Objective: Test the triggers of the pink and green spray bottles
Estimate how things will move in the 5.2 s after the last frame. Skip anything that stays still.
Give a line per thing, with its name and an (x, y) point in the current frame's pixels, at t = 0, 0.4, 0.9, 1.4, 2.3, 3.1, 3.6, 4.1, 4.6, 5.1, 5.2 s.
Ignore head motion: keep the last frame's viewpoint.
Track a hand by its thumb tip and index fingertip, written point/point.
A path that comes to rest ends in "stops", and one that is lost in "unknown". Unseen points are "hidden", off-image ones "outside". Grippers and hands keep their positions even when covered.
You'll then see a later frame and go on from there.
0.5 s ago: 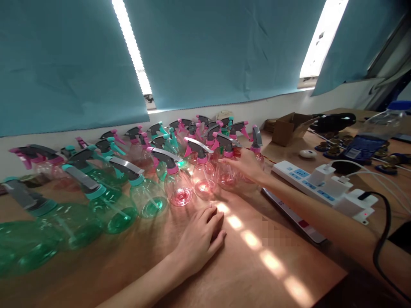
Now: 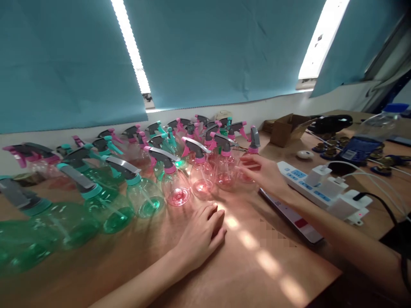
pink spray bottle: (251, 157) (251, 159) (267, 167) (200, 226) (161, 246) (158, 232) (164, 229) (161, 231) (163, 230) (168, 228) (168, 228)
left hand: (223, 229)/(227, 216) (234, 223)/(236, 210) (238, 217)/(235, 199) (215, 239)/(199, 202) (172, 285)/(169, 236) (171, 277)/(170, 239) (168, 269)/(169, 239) stops
right hand: (238, 166)/(239, 159) (245, 150)/(253, 146) (264, 155)/(261, 153) (196, 226)/(187, 205) (160, 235)/(159, 235) (170, 214)/(149, 201) (169, 212)/(151, 199) (157, 212)/(157, 207) (164, 213)/(165, 213) (168, 214)/(159, 208) (170, 215)/(156, 205)

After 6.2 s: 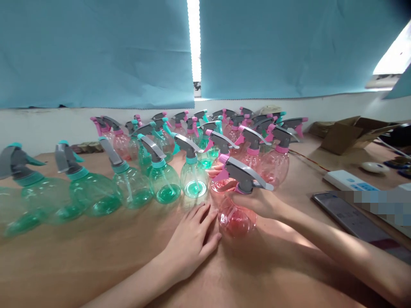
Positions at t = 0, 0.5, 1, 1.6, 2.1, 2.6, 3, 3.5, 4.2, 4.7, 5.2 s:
pink spray bottle: (239, 203) (239, 202) (238, 203) (239, 202) (238, 203) (243, 204) (241, 202) (241, 202) (243, 193) stops
right hand: (229, 194)/(213, 183) (225, 192)/(215, 185) (225, 193)/(210, 174) (227, 193)/(223, 197) (227, 192)/(224, 193) (236, 194)/(239, 196) (229, 194)/(216, 184) (227, 195)/(215, 186) (234, 188)/(214, 168) (235, 185)/(216, 162) (233, 186)/(223, 176)

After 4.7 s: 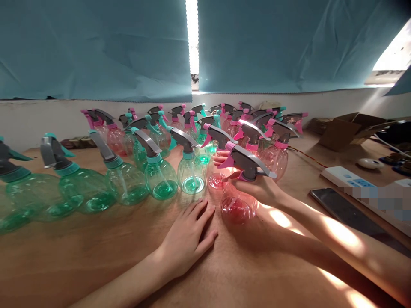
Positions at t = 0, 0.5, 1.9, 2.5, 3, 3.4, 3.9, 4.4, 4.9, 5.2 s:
pink spray bottle: (241, 190) (242, 190) (242, 191) (241, 192) (241, 191) (243, 192) (241, 211) (239, 212) (239, 208) (239, 207)
left hand: (216, 231)/(216, 208) (216, 231)/(216, 209) (203, 242)/(200, 220) (204, 240)/(199, 217) (205, 239)/(200, 216) (205, 239)/(200, 216) stops
right hand: (233, 182)/(214, 157) (231, 182)/(221, 172) (234, 183)/(235, 179) (235, 184)/(235, 182) (232, 183)/(222, 178) (235, 185)/(223, 178) (235, 206)/(211, 195) (227, 202)/(208, 173) (220, 219)/(214, 187) (229, 229)/(231, 195)

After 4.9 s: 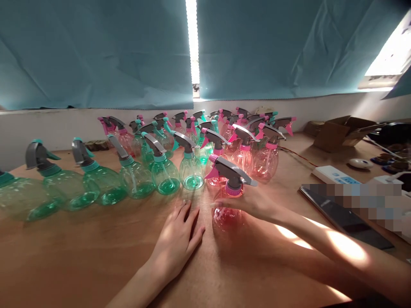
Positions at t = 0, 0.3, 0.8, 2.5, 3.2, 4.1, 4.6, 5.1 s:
pink spray bottle: (231, 198) (231, 198) (277, 189) (290, 158) stops
green spray bottle: (19, 193) (19, 193) (19, 193) (19, 193) (19, 193) (17, 206) (15, 212) (89, 237)
left hand: (202, 225)/(199, 209) (202, 227)/(200, 212) (229, 230)/(226, 212) (267, 205)/(267, 194) (157, 243)/(165, 225) unknown
right hand: (213, 204)/(210, 181) (222, 214)/(224, 188) (274, 197)/(275, 178) unknown

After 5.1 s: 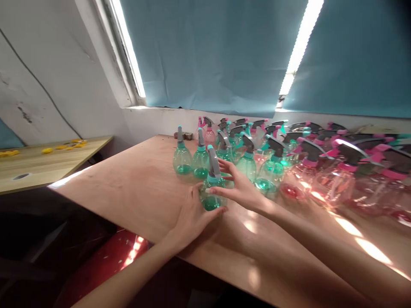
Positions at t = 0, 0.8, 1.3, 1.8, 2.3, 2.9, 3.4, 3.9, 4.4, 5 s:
green spray bottle: (213, 184) (374, 207) (375, 190) (370, 188) (365, 187) stops
right hand: (209, 190)/(215, 160) (336, 192)/(326, 180) (345, 187)/(338, 179) unknown

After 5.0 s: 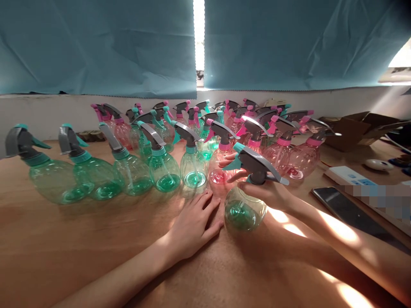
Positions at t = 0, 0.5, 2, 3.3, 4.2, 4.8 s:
green spray bottle: (249, 195) (248, 195) (249, 195) (252, 204) (249, 193) (250, 191)
right hand: (235, 187)/(222, 162) (236, 183)/(219, 158) (241, 185)/(222, 155) (243, 196)/(236, 201) (238, 184)/(220, 163) (237, 184)/(223, 160)

